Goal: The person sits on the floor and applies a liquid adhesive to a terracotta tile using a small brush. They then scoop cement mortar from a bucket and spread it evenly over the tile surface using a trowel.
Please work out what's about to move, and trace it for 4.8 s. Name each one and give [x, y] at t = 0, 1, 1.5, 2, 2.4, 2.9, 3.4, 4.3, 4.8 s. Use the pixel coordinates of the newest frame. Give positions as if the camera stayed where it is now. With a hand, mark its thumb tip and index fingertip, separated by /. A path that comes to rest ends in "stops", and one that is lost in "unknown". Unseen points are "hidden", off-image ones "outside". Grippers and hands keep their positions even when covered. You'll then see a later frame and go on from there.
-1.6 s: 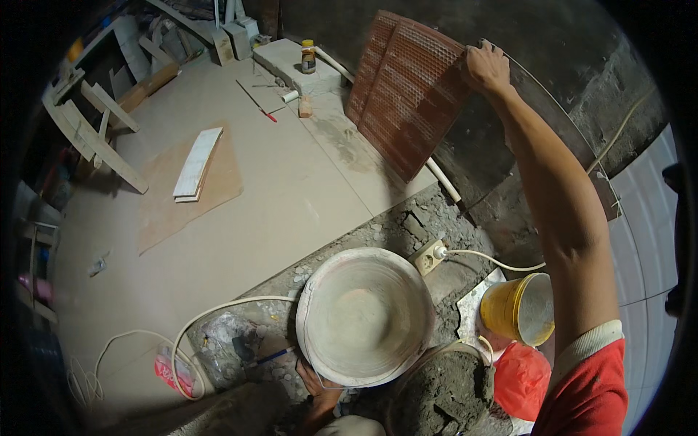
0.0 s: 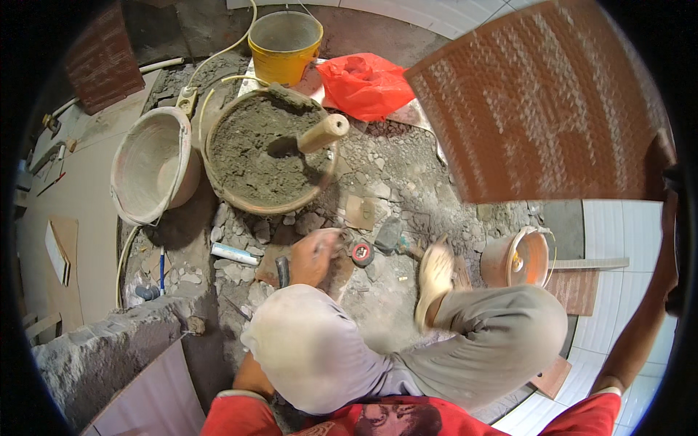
terracotta-backed tile with pale glazed face: hidden [357, 247] [353, 246] [349, 247] [356, 248] [363, 244] [368, 240] stops
small yellow and white plastic bottle: [516, 262] [516, 262] [516, 254] [513, 262] [523, 256] [542, 250] [452, 237] [434, 249] [425, 253]
left hand: [330, 237]/[333, 231] [291, 266]/[287, 278] [289, 256]/[287, 268] [284, 261]/[282, 272] [290, 259]/[290, 271] [295, 244]/[293, 257] [299, 238]/[296, 249] stops

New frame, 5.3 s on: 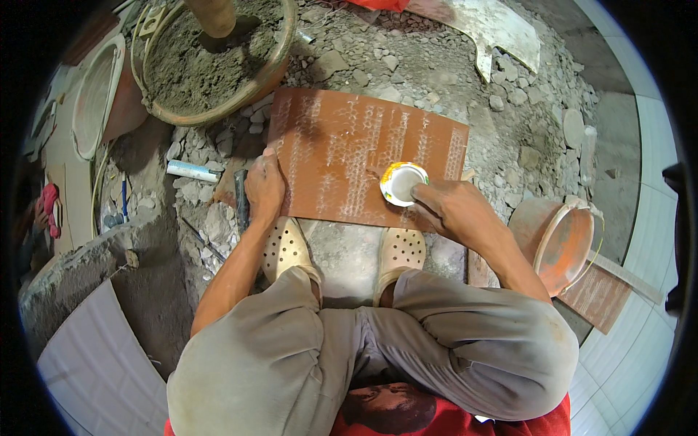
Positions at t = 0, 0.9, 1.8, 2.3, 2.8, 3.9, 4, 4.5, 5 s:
small yellow and white plastic bottle: [402, 183] [483, 188] [555, 239] [546, 249] [546, 249] [546, 249] [546, 249] hidden hidden
right hand: [419, 210]/[425, 199] [495, 213]/[499, 202] [563, 244]/[564, 243] [400, 241]/[405, 209] [408, 206]/[424, 173] [326, 159]/[340, 118] [328, 148]/[347, 110] [291, 187]/[286, 150] [293, 145]/[297, 107]

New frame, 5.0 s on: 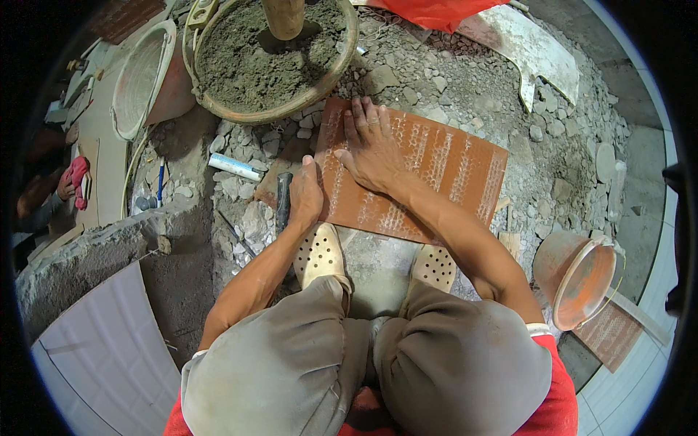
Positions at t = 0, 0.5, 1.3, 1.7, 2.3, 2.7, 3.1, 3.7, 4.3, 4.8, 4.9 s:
left hand: [306, 157]/[317, 177] [299, 155]/[316, 177] [298, 151]/[333, 155] [301, 149]/[332, 152] [300, 147]/[334, 152] [296, 145]/[331, 153] [294, 147]/[328, 153] [292, 148]/[330, 154] [298, 152]/[330, 155] stops
right hand: [339, 154]/[347, 118] [335, 154]/[333, 120] [365, 185]/[367, 149] [375, 196]/[376, 161] [347, 218]/[339, 185] [327, 233]/[314, 204] [329, 212]/[316, 183] [332, 155]/[326, 125] [395, 145]/[411, 117] [448, 157]/[473, 137] [460, 157]/[487, 141]

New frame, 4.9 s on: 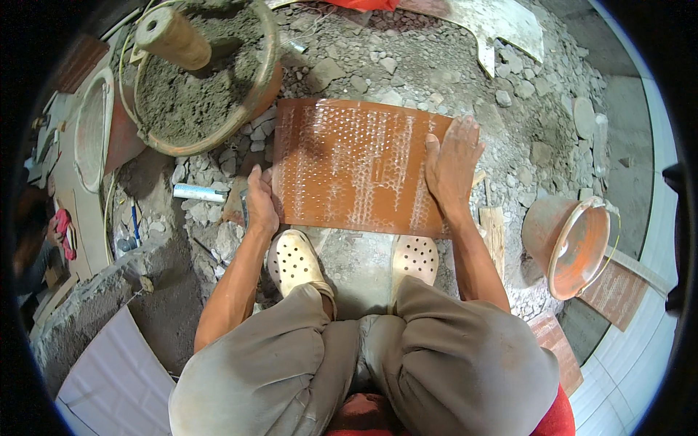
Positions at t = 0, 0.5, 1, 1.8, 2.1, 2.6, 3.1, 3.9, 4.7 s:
left hand: [255, 166]/[286, 162] [253, 168]/[281, 163] [253, 168]/[281, 163] [256, 169]/[281, 162] [270, 170]/[287, 176] [275, 163]/[292, 166] [263, 166]/[289, 163] [250, 169]/[288, 167] [243, 168]/[286, 169]
right hand: [424, 138]/[450, 116] [431, 144]/[457, 123] [437, 158]/[461, 132] [381, 245]/[389, 207] [364, 263]/[354, 228] [373, 229]/[364, 198] [360, 238]/[351, 203] [305, 239]/[287, 209] [303, 222]/[286, 190]

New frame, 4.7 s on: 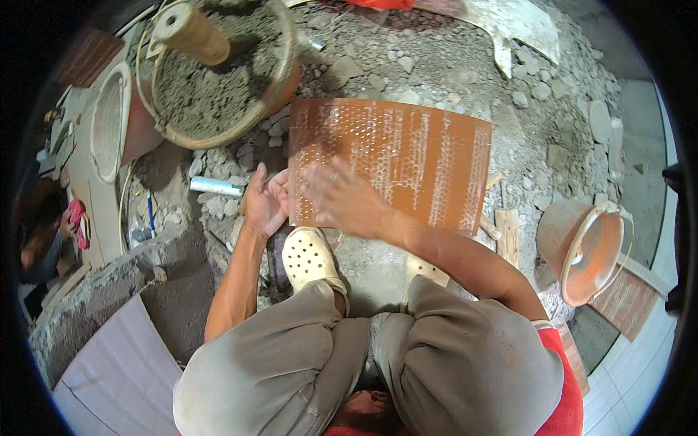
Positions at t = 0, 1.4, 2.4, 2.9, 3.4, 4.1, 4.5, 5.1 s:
terracotta-backed tile with pale glazed face: [389, 163] [385, 166] [388, 168] [404, 197] [406, 199] [316, 193] [339, 176] [361, 73]
left hand: [261, 163]/[304, 166] [283, 167]/[297, 165] [279, 171]/[295, 170] [281, 209]/[296, 199] [275, 207]/[276, 207] [45, 224]/[66, 163] unknown
right hand: [319, 217]/[303, 186] [452, 239]/[464, 209] [480, 198]/[482, 188] [497, 222]/[497, 211] [492, 222]/[486, 214] [403, 229]/[396, 220] [407, 237]/[399, 229] [413, 184]/[407, 182]

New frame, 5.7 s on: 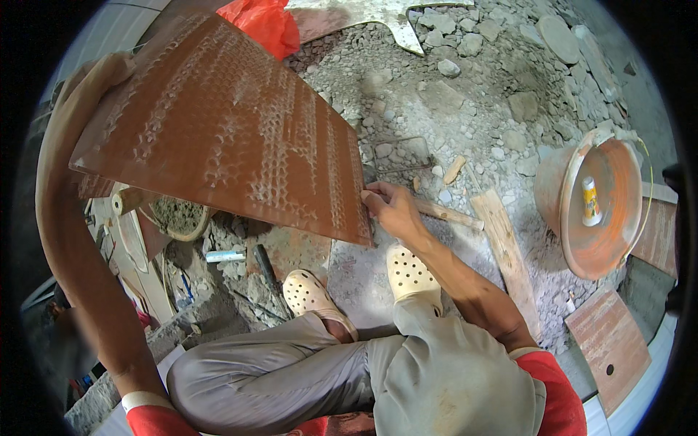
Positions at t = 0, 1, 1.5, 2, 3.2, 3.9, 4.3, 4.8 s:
terracotta-backed tile with pale glazed face: [234, 136] [287, 85] [318, 57] [332, 57] [328, 55] [333, 45] [304, 54] [302, 56]
left hand: [115, 113]/[117, 62] outside [160, 209]/[182, 227] [209, 364]/[237, 364] [202, 405]/[198, 338] [223, 371]/[242, 357] [199, 400]/[206, 357] unknown
right hand: [363, 194]/[363, 194] [299, 163]/[331, 98] [366, 83]/[384, 67] [386, 74]/[412, 63] [389, 73]/[415, 62] [389, 83]/[409, 61] [339, 83]/[351, 63] [327, 77]/[357, 64]

